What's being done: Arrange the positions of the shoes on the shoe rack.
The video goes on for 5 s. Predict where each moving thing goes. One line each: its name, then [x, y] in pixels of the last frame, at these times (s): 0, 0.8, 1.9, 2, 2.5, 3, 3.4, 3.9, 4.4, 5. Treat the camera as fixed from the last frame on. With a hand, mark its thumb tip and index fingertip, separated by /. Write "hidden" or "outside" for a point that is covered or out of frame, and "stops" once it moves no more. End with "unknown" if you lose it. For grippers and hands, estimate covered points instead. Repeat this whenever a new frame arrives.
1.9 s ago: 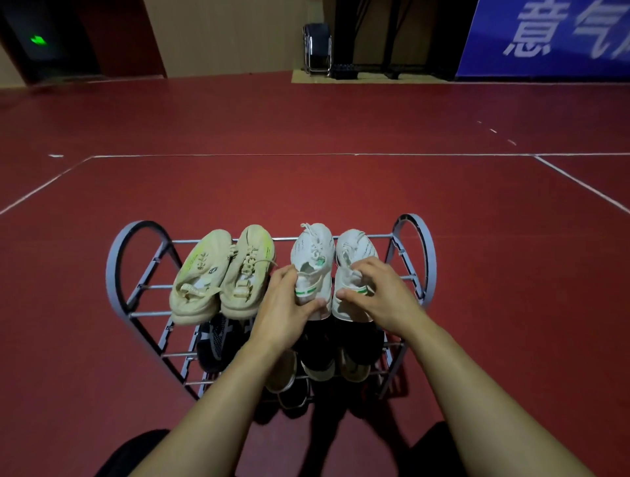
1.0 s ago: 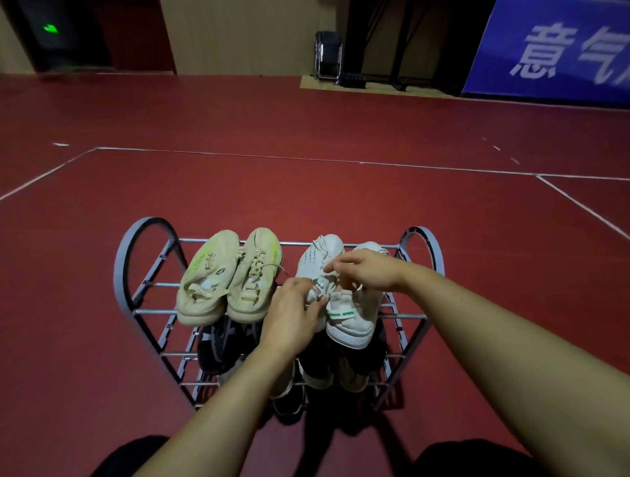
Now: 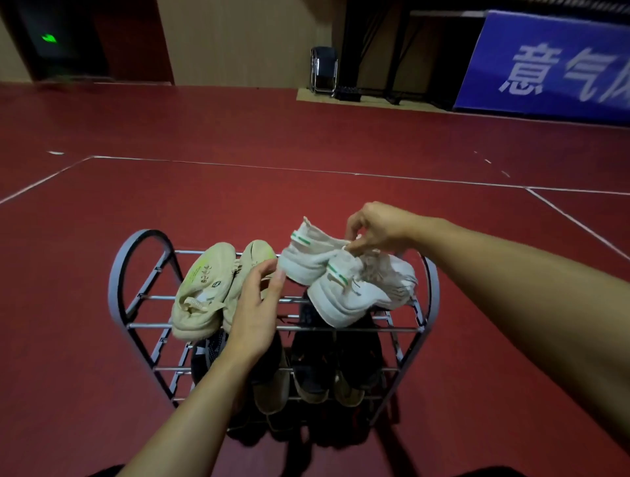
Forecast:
pair of white knit sneakers with green accents: [345, 272] [357, 291] [352, 280] stops
pair of black and gray mesh sneakers: [219, 356] [219, 356] [219, 356] [219, 356] [219, 356] [219, 356] [227, 354] [224, 352] [235, 350] [215, 360]
left hand: [281, 270]/[280, 259] [290, 290]/[285, 286] [338, 338]/[326, 310] [331, 336]/[320, 310] [256, 437]/[242, 444] [210, 387]/[199, 395] [215, 364]/[218, 368] [243, 353]/[215, 364] [241, 348]/[226, 346] [218, 358]/[221, 354]
right hand: [346, 253]/[354, 251] [354, 259]/[368, 259] [365, 294]/[379, 289] [365, 292]/[375, 287] [315, 418]/[323, 393] [259, 391]/[270, 362] [251, 368]/[266, 356] [256, 367]/[253, 361] [265, 357]/[249, 365] [247, 366]/[252, 364]

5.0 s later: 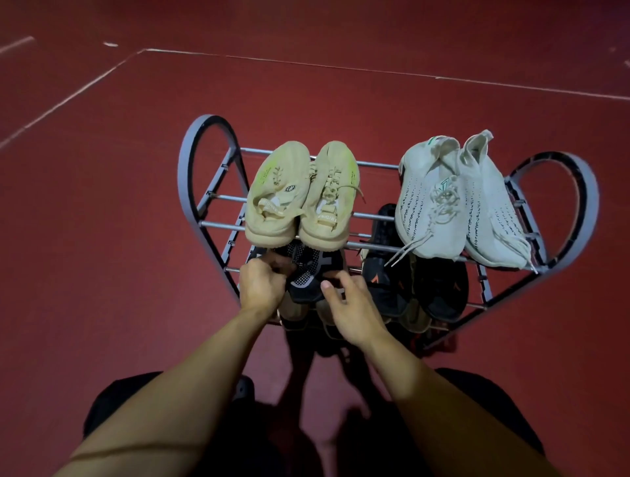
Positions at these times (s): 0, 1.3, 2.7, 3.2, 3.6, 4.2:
pair of black and gray mesh sneakers: [297, 271] [274, 306] [305, 274] [308, 282] [305, 268] [302, 267]
left hand: [289, 269]/[292, 265] [270, 316]/[266, 312] [287, 297]/[283, 297] [284, 304]/[282, 303] [273, 275]/[271, 269] [273, 271]/[272, 291]
right hand: [324, 281]/[326, 280] [290, 263]/[295, 268] [304, 274]/[300, 271] [329, 288]/[327, 305] [326, 269]/[329, 282] [333, 276]/[334, 292]

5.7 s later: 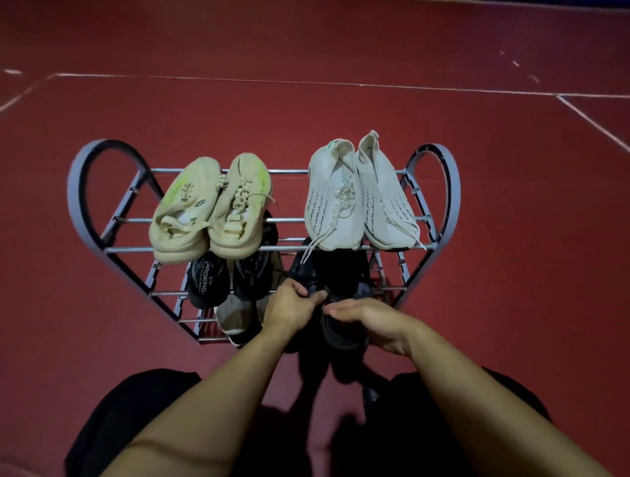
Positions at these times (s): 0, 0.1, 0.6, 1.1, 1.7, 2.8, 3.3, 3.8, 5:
pair of black sneakers with orange logo: [330, 300] [330, 299] [328, 306] [320, 315] [311, 318] [326, 313] [343, 298] [335, 279] [346, 273]
left hand: [325, 291]/[305, 297] [326, 294]/[309, 298] [333, 297]/[323, 304] [320, 307]/[313, 313] [313, 314]/[304, 317] [311, 297]/[310, 291] [302, 287]/[290, 270] [316, 294]/[300, 285] [319, 285]/[318, 281]
right hand: [330, 314]/[324, 309] [331, 309]/[324, 306] [343, 296]/[338, 298] [347, 287]/[349, 273] [322, 297]/[318, 277] [358, 269]/[330, 296] [347, 278]/[353, 262] [330, 259]/[328, 244] [362, 284]/[357, 292]

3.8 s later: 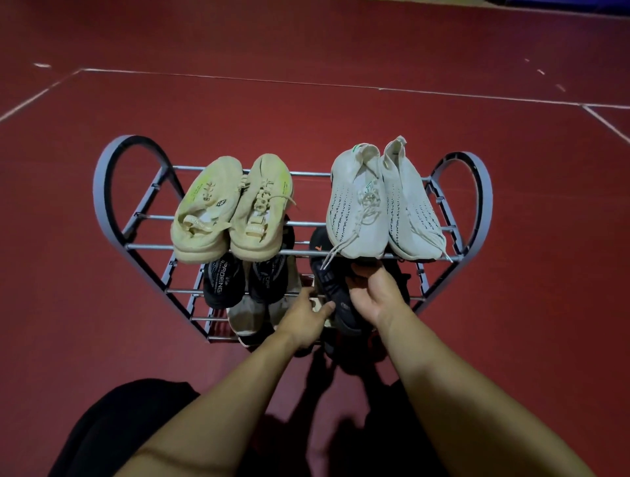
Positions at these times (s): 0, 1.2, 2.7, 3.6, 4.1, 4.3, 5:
pair of plain white sneakers: [262, 315] [262, 315] [262, 315] [257, 302] [256, 309] [245, 318] [212, 354]
left hand: [333, 301]/[316, 290] [336, 291]/[335, 287] [258, 338]/[250, 337] unknown
right hand: [349, 266]/[348, 251] [380, 293]/[374, 301] [302, 343]/[316, 316] [288, 340]/[289, 330] [290, 342]/[286, 331] [295, 349]/[283, 337] [258, 350]/[261, 325]

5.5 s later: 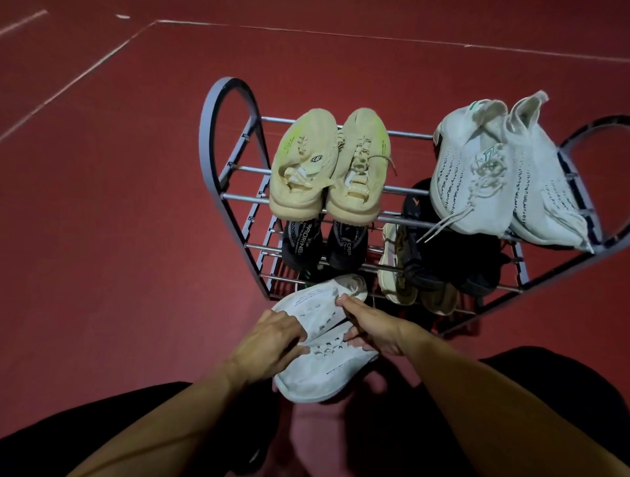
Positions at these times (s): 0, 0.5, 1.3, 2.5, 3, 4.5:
pair of plain white sneakers: [320, 338] [322, 340] [326, 330] [341, 292] [342, 291] [335, 279]
left hand: [311, 345]/[302, 341] [310, 344]/[303, 338] [313, 336]/[305, 327] [320, 308]/[313, 295] [324, 319]/[319, 312] [347, 317]/[349, 321]
right hand: [342, 292]/[335, 303] [346, 297]/[342, 323] [348, 306]/[345, 318] [331, 285]/[333, 275] [361, 294]/[361, 293] [390, 300]/[388, 309]

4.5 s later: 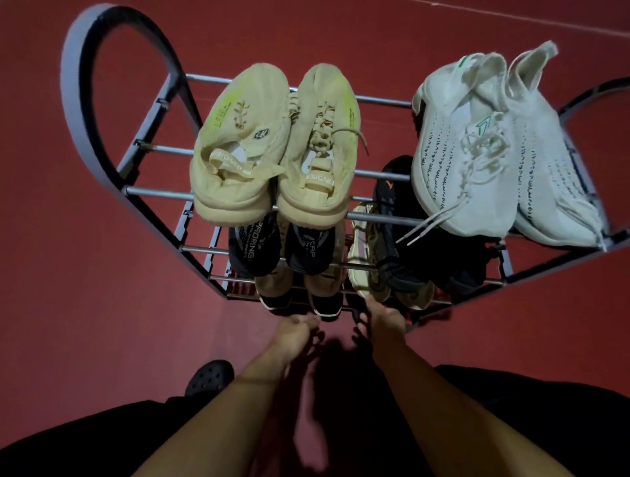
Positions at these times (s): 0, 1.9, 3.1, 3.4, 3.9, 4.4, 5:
pair of cream sneakers with mauve panels: [386, 283] [391, 307] [383, 322] [382, 328] [377, 336] [385, 363] [416, 343]
left hand: [317, 322]/[319, 327] [387, 311]/[344, 321] [365, 338]/[349, 330] [358, 348]/[343, 335] [353, 350]/[338, 336] [349, 334]/[341, 332] [351, 319]/[346, 329]
right hand: [365, 298]/[363, 308] [397, 299]/[392, 301] [368, 311]/[384, 292] [367, 315]/[374, 293] [370, 323]/[376, 310] [408, 311]/[404, 340] [411, 356]/[428, 334]

